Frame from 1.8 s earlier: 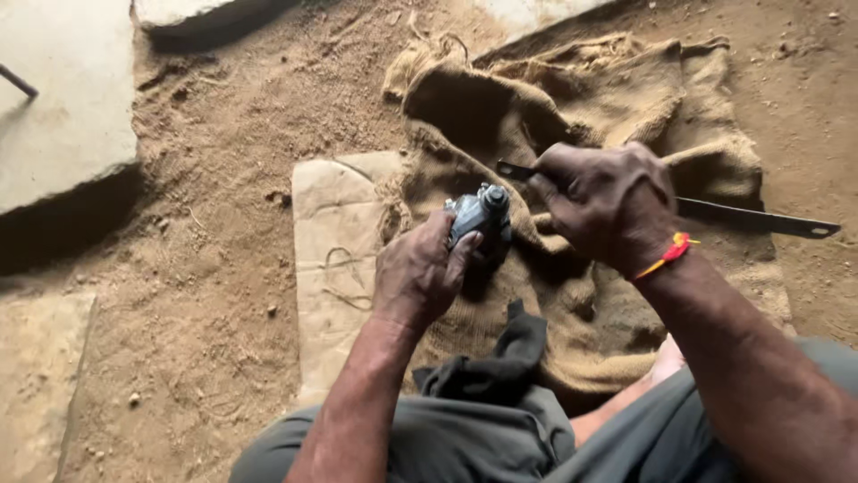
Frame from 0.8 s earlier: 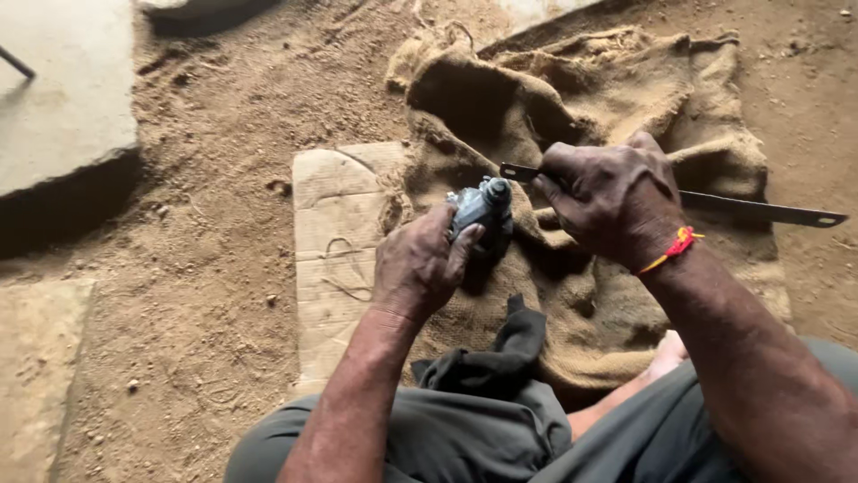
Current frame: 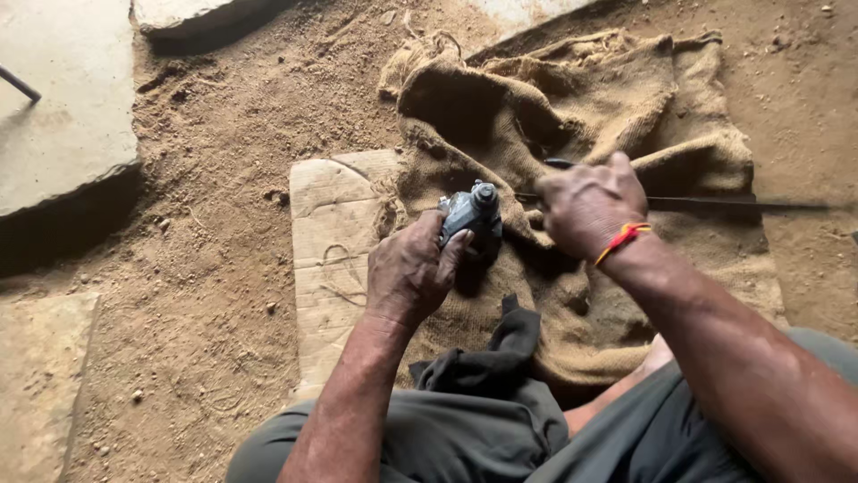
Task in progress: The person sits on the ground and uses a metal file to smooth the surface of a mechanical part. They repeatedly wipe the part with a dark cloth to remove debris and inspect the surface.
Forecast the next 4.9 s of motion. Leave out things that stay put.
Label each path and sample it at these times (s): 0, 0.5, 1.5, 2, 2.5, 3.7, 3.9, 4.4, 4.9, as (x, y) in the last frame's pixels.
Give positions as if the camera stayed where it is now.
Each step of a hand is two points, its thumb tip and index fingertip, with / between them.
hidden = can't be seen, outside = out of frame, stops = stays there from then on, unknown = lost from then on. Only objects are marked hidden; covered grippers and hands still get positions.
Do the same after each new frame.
long flat metal file blade: (670, 201) (630, 188) (658, 168) (650, 174) (619, 158) (629, 229) (651, 222) (583, 261) (563, 252)
dark cloth rag: (488, 360) (488, 360) (488, 360) (488, 360) (488, 360) (488, 360) (488, 360) (488, 360) (451, 372)
left hand: (465, 230)/(447, 223) (467, 233)/(443, 232) (471, 236)/(450, 234) (475, 237)/(454, 234) (486, 237)/(460, 240) (469, 229)/(444, 239) (461, 224)/(440, 235) (446, 218)/(425, 229) (445, 217)/(425, 229)
right hand: (556, 197)/(554, 211) (520, 180)/(525, 172) (542, 172)/(550, 178) (527, 184)/(544, 186) (495, 192)/(511, 201) (493, 217)/(500, 192) (531, 209)/(540, 197) (505, 324)/(507, 316) (500, 353)/(495, 342)

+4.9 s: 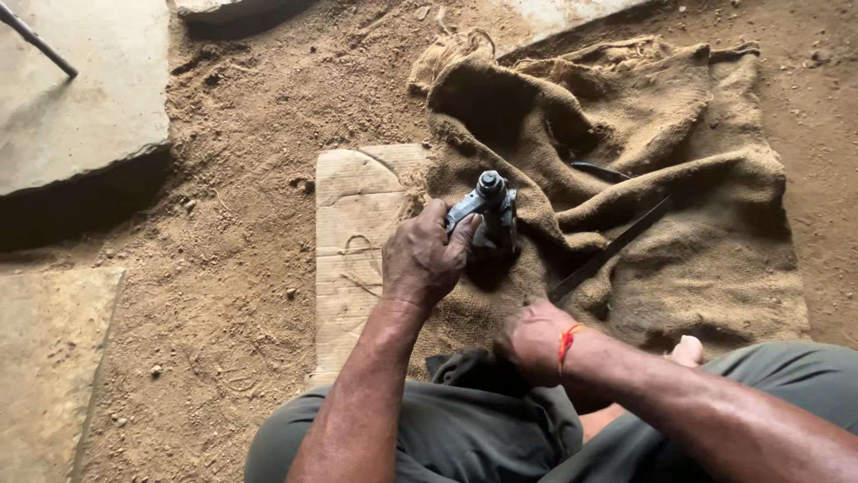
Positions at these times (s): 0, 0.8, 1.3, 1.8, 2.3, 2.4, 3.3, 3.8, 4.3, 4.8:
gray metal mechanical part with lever arm: (491, 213) (474, 222) (490, 206) (479, 213) (497, 213) (498, 211) (487, 208) stops
dark cloth rag: (480, 368) (437, 201) (488, 153) (477, 225) (530, 243) (533, 227) (503, 246) (558, 192) (573, 212) (554, 216)
left hand: (473, 215)/(451, 226) (486, 223)/(460, 224) (490, 225)/(470, 215) (490, 224)/(465, 226) (509, 229)/(485, 228) (507, 227)/(484, 220) (476, 216)/(458, 218) stops
right hand: (516, 354)/(511, 344) (487, 202)/(483, 173) (547, 127)/(544, 128) (494, 206)/(498, 181) (512, 159)/(528, 169) (538, 156)/(551, 163) (545, 230)/(516, 209) (622, 168)/(605, 172) (573, 192)/(571, 171) (574, 194)/(570, 166)

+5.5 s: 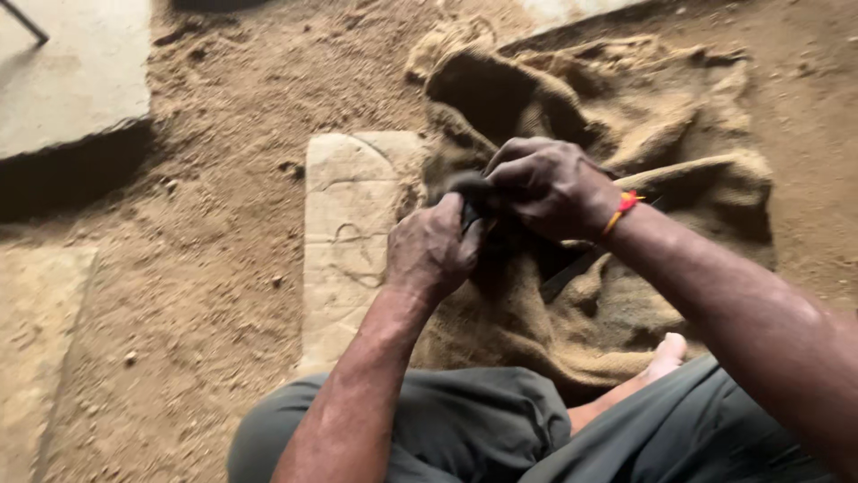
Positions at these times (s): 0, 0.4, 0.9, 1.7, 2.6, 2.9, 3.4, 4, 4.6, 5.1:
gray metal mechanical part with lever arm: (473, 219) (495, 204) (485, 209) (469, 216) (485, 224) (484, 197) (477, 211) (488, 229) (501, 213) (505, 208)
dark cloth rag: (488, 199) (486, 157) (451, 211) (464, 187) (511, 203) (510, 233) (602, 206) (648, 179) (657, 182) (551, 212)
left hand: (482, 216)/(461, 215) (495, 220)/(467, 205) (487, 222)/(408, 166) (497, 230)/(418, 167) (497, 227)/(488, 236) (501, 198)/(487, 206) (479, 273)/(457, 260) (456, 300)/(444, 282) (461, 236)/(456, 220) (468, 228)/(457, 220)
right hand: (497, 203)/(486, 188) (521, 119)/(511, 130) (466, 237)/(454, 220) (454, 187)/(451, 180) (522, 168)/(514, 169) (509, 175)/(507, 176) (598, 171)/(581, 159) (642, 112)/(618, 120) (607, 139)/(587, 156) (493, 281)/(478, 230)

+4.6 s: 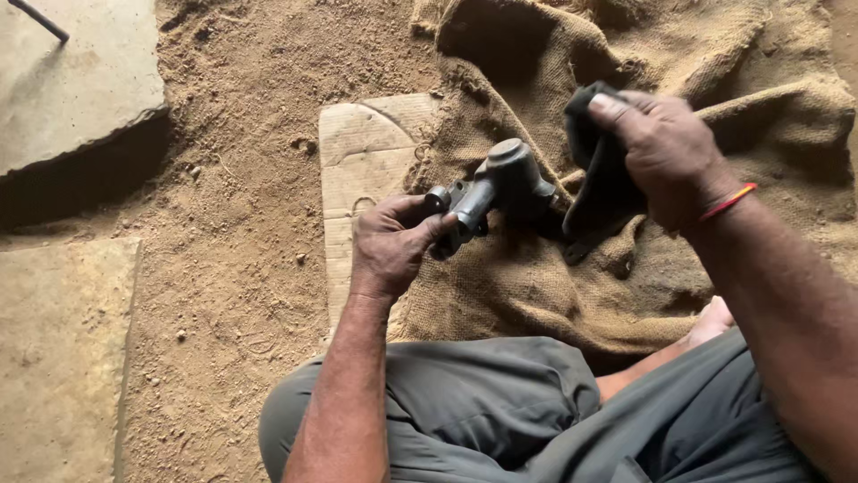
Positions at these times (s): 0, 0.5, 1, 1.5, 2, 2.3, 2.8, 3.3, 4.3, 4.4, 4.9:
gray metal mechanical part with lever arm: (492, 190) (496, 185) (496, 181) (495, 189) (487, 191) (492, 194) (489, 193) (469, 198) (457, 201) (461, 194) (464, 197)
long flat metal file blade: (626, 209) (626, 209) (626, 209) (626, 209) (626, 209) (650, 206) (589, 145) (528, 200) (515, 208) (518, 224) (535, 218)
dark cloth rag: (598, 174) (463, 220) (469, 225) (485, 261) (473, 304) stops
left hand: (449, 218)/(446, 201) (456, 209)/(447, 200) (456, 206)/(444, 204) (456, 201)/(441, 202) (454, 206)/(444, 205) (450, 219)/(440, 215) (457, 220)/(447, 212) (428, 240)/(412, 240) (425, 261)/(392, 256) stops
right hand: (600, 101)/(580, 122) (487, 260)/(469, 209) (485, 267)/(483, 195) (472, 311)/(485, 257) (605, 255)/(579, 234) (611, 235)/(604, 230) (570, 130)/(569, 121) (493, 216)/(494, 207) (456, 219)/(460, 208) (449, 227)/(447, 214) (467, 234)/(461, 225)

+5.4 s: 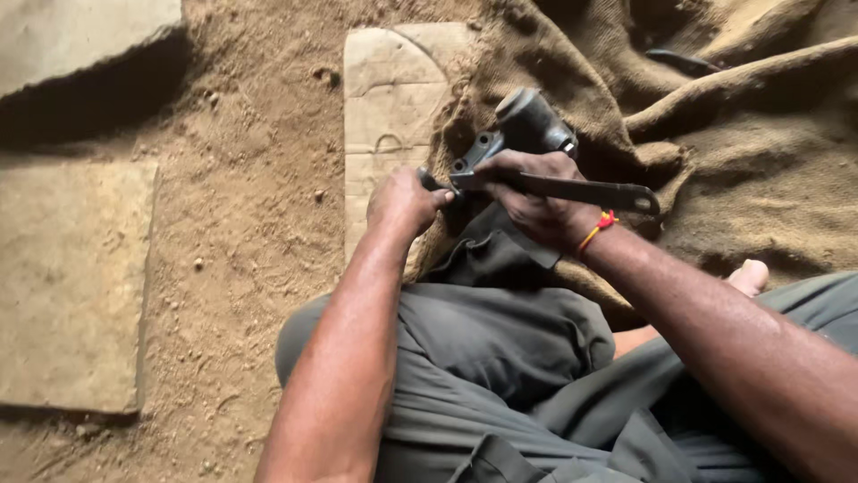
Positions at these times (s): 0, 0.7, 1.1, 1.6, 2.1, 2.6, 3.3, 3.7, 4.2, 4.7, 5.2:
long flat metal file blade: (555, 189) (524, 279) (567, 186) (566, 174) (560, 157) (689, 79) (557, 152) (581, 155) (546, 222) (527, 209) (526, 180)
left hand: (452, 202)/(430, 198) (453, 203)/(429, 198) (453, 199)/(430, 188) (452, 196)/(424, 189) (455, 196)/(428, 183) (474, 169)/(455, 149) (435, 156)/(426, 159) (423, 151)/(425, 164) (424, 165)/(424, 176) (420, 160)/(411, 175) (431, 130)/(417, 139)
right hand: (488, 185)/(480, 173) (488, 240)/(463, 220) (497, 189)/(487, 173) (495, 182)/(488, 170) (490, 173)/(482, 158) (549, 73)/(540, 54) (491, 168)/(484, 157) (494, 154)/(486, 139) (489, 201)/(482, 182) (491, 189)/(485, 171) (486, 168)/(482, 151)

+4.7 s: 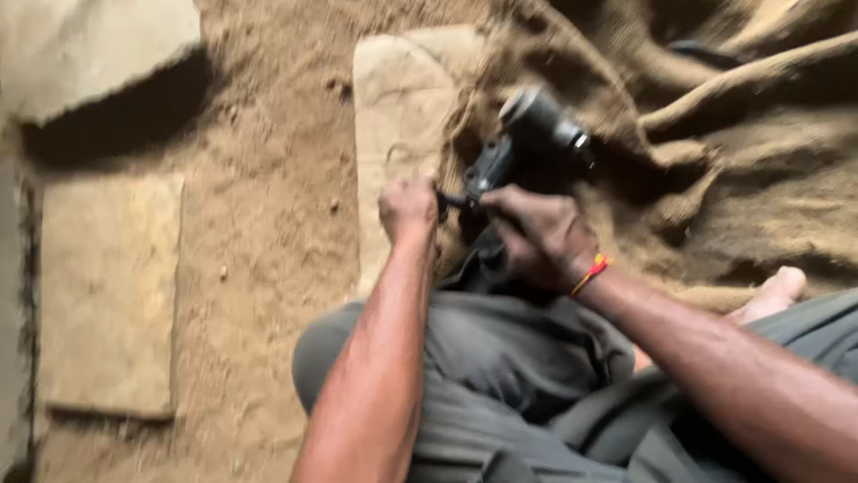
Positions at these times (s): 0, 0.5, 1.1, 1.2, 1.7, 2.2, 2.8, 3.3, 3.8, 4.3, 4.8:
gray metal mechanical part with lever arm: (513, 145) (519, 154) (511, 163) (517, 164) (516, 163) (515, 166) (513, 168) (512, 160) (513, 163) (509, 160) (516, 158)
long flat metal file blade: (526, 248) (522, 221) (541, 266) (559, 257) (559, 253) (550, 267) (540, 283) (545, 267) stops
left hand: (428, 184)/(420, 198) (434, 158)/(421, 166) (421, 148)/(415, 167) (426, 146)/(419, 164) (425, 153)/(418, 172) (429, 154)/(420, 172) (422, 159)/(411, 176) (422, 152)/(412, 170) stops
right hand: (496, 217)/(488, 198) (489, 196)/(484, 179) (499, 235)/(492, 217) (502, 228)/(493, 208) (493, 219)/(487, 201) (498, 223)/(492, 202) (486, 249)/(480, 229) (490, 229)/(482, 208) (497, 235)/(487, 213) (496, 241)/(489, 226) (491, 236)/(480, 223)

